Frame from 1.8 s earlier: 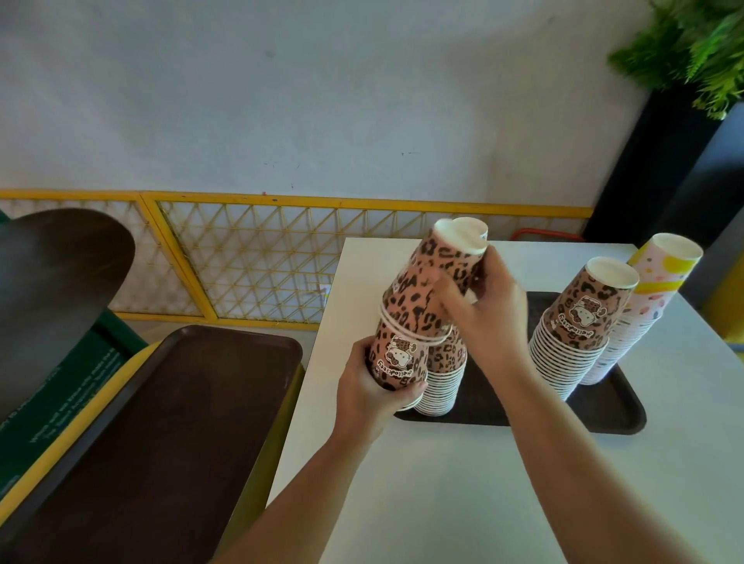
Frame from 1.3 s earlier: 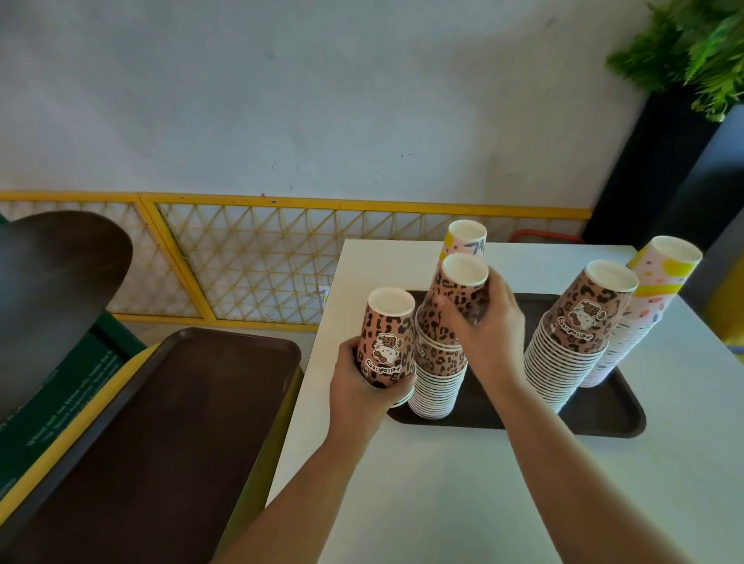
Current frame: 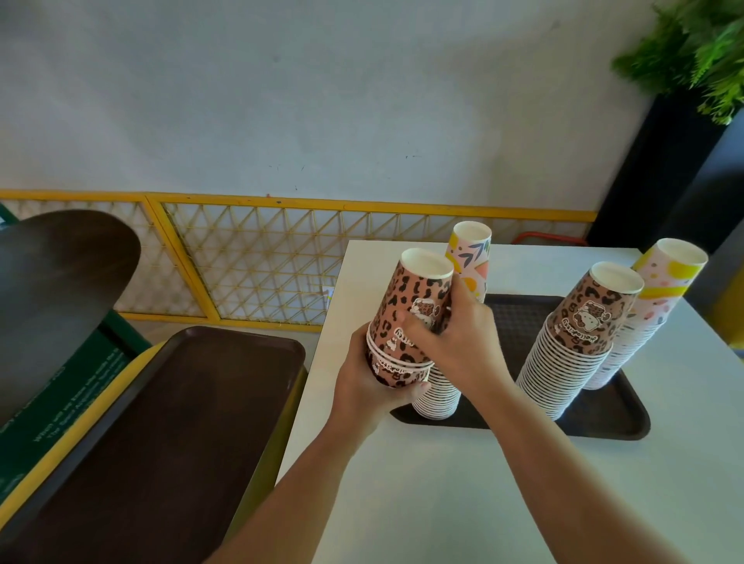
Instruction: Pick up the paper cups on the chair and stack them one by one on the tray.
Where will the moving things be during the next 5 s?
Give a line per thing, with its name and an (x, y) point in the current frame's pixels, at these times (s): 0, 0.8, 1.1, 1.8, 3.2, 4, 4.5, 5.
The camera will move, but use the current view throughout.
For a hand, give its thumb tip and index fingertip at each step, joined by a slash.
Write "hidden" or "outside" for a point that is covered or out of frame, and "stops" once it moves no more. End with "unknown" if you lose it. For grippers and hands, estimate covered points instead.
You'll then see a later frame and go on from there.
leopard-print paper cup: (413, 302) (448, 318) hidden hidden hidden hidden hidden hidden
short stack of leopard-print cups: (396, 363) (387, 323) (413, 299) (460, 282) hidden hidden hidden hidden
tall stack of leopard-print cups: (437, 395) (437, 395) (437, 395) (437, 395) (442, 335) (434, 292) (437, 276) (437, 276)
tall stack of leopard-print cups: (579, 338) (579, 338) (579, 338) (579, 338) (558, 332) (498, 334) (474, 332) (476, 324)
stack of pink fruit-print cups (watermelon): (468, 262) (468, 262) (468, 262) (468, 262) (468, 262) (468, 262) (468, 262) (479, 235)
left hand: (425, 390)/(387, 328) (424, 365)/(379, 322) (440, 353)/(398, 302) (423, 297)/(405, 279) (468, 376)/(429, 326) (461, 322)/(419, 290) (446, 320)/(406, 301) (508, 338)/(468, 292)
right hand: (399, 311)/(421, 272) (425, 302)/(484, 244) (396, 317)/(431, 246) (437, 295)/(463, 248) (515, 361)/(579, 328) (457, 369)/(511, 328) (479, 372)/(499, 316) (465, 255)/(483, 229)

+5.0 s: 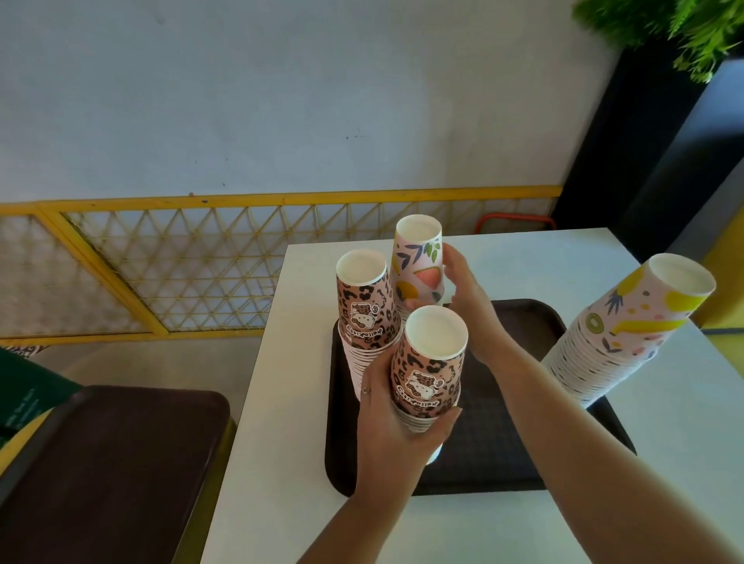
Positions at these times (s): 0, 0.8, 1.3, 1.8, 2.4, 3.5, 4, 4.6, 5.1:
tall stack of leopard-print cups: (427, 378) (432, 368) (444, 354) stops
stack of pink fruit-print cups (watermelon): (418, 267) (491, 318) (527, 347) (537, 349) (503, 337) (509, 278) (514, 271) stops
stack of pink fruit-print cups (banana): (622, 331) (622, 331) (622, 331) (622, 331) (622, 331) (585, 270) (578, 268) stops
left hand: (464, 410)/(409, 347) (469, 397)/(412, 336) (478, 379)/(419, 325) (536, 424)/(488, 364) (536, 397)/(473, 354) (531, 344)/(475, 304) (529, 344)/(464, 308) (413, 464)/(414, 429) (411, 386)/(375, 340)
right hand: (402, 294)/(429, 245) (457, 326)/(495, 281) (492, 346)/(537, 302) (583, 396)/(610, 361) (575, 403)/(621, 350) (551, 333)/(572, 299) (546, 335)/(579, 300) (461, 437)/(481, 368) (404, 420)/(455, 370)

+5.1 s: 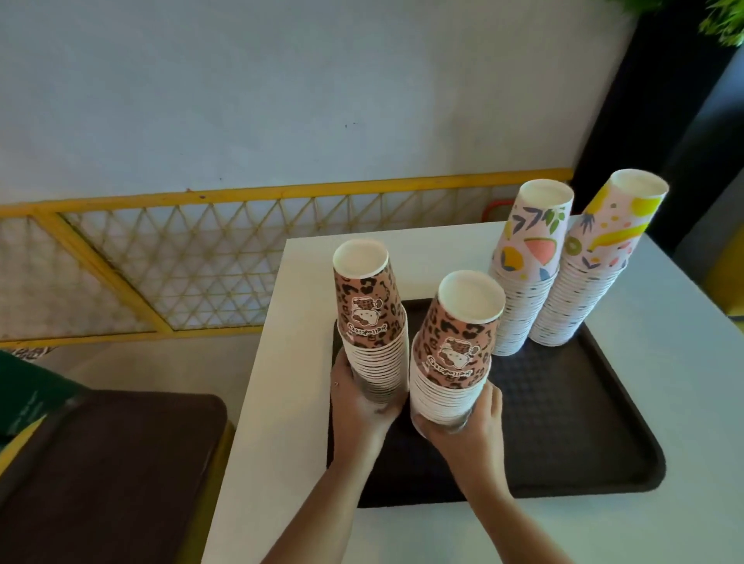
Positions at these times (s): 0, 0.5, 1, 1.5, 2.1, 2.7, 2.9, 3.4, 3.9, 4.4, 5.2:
tall stack of leopard-print cups: (371, 322) (367, 300) (368, 286) (367, 273) (361, 261) stops
tall stack of leopard-print cups: (453, 352) (460, 312) (453, 286) (448, 270) (449, 255) (447, 251) (447, 252) (436, 251) (431, 253) stops
stack of pink fruit-print cups (watermelon): (525, 265) (525, 265) (525, 265) (525, 265) (525, 265) (525, 265) (525, 265) (524, 254) (504, 249) (499, 251) (495, 252)
stack of pink fruit-print cups (banana): (598, 257) (598, 257) (598, 257) (598, 257) (598, 257) (598, 257) (598, 257) (598, 257) (598, 257) (592, 243) (587, 243)
left hand: (417, 387)/(376, 338) (402, 369)/(370, 326) (403, 361)/(365, 311) (398, 347)/(364, 307) (393, 336)/(353, 294) (391, 328)/(346, 289) (393, 329)/(353, 316) (446, 318)/(404, 287) (449, 320)/(408, 291) stops
right hand: (410, 423)/(463, 368) (422, 384)/(468, 335) (416, 360)/(468, 314) (413, 342)/(461, 307) (413, 331)/(461, 298) (414, 327)/(459, 294) (440, 333)/(471, 312) (481, 332)/(532, 305) (480, 325)/(525, 295) (526, 314)/(593, 288) (475, 324)/(519, 293)

